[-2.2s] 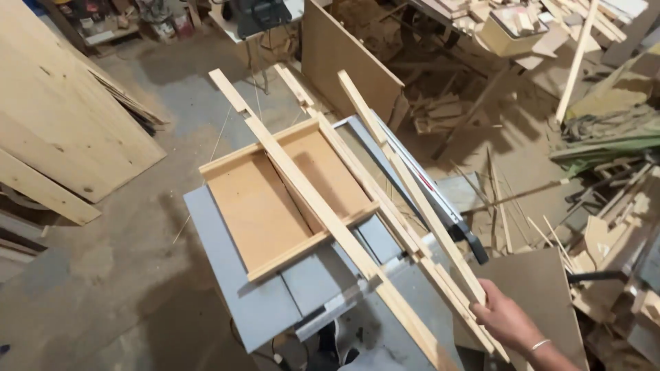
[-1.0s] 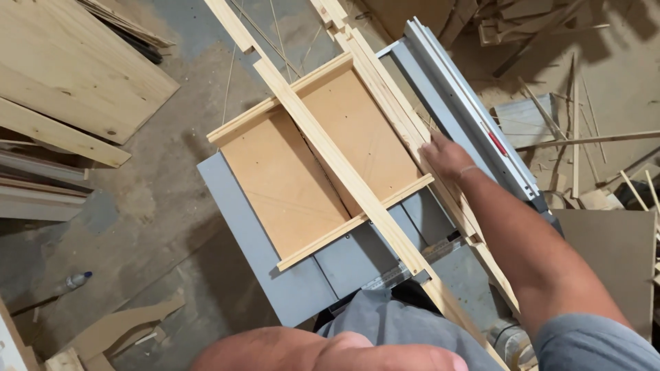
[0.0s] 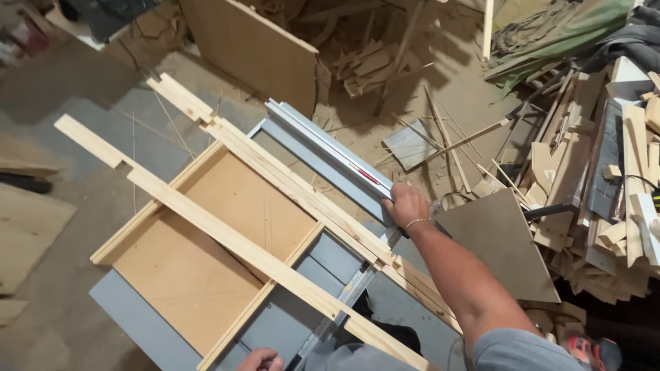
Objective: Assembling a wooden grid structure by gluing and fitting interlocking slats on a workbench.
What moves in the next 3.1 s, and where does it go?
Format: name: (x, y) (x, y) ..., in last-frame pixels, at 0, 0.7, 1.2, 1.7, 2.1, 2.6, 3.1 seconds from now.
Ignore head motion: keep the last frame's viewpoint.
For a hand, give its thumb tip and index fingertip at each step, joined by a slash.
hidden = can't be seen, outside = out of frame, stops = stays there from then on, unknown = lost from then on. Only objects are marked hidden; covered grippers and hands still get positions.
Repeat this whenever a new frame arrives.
red pencil: (366, 175) (362, 170) (356, 166) (349, 161) hidden hidden hidden
left hand: (280, 359)/(278, 355) (318, 337)/(317, 337) (324, 342)/(324, 341) (345, 324)/(342, 323) (347, 316)/(345, 316) (383, 230)/(383, 234) (401, 218)/(412, 222)
right hand: (384, 201)/(396, 199) (376, 173)/(356, 166) (365, 176)/(349, 165) (363, 166)/(347, 159) (387, 192)/(385, 189) (401, 213)/(393, 204) (393, 237)/(392, 233)

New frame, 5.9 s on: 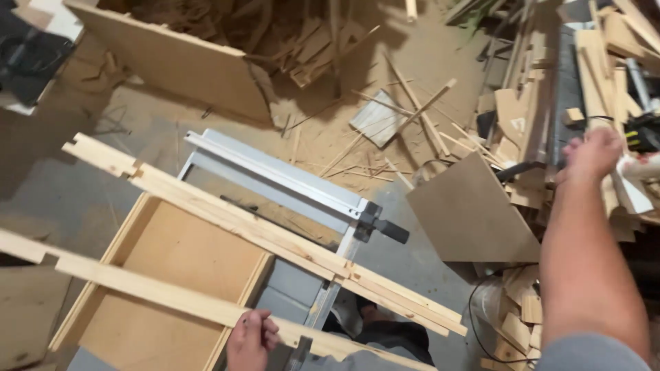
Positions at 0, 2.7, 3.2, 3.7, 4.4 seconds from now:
thin wood strip: (595, 91) hidden outside outside hidden
right hand: (588, 139)/(582, 140) (653, 90)/outside unknown

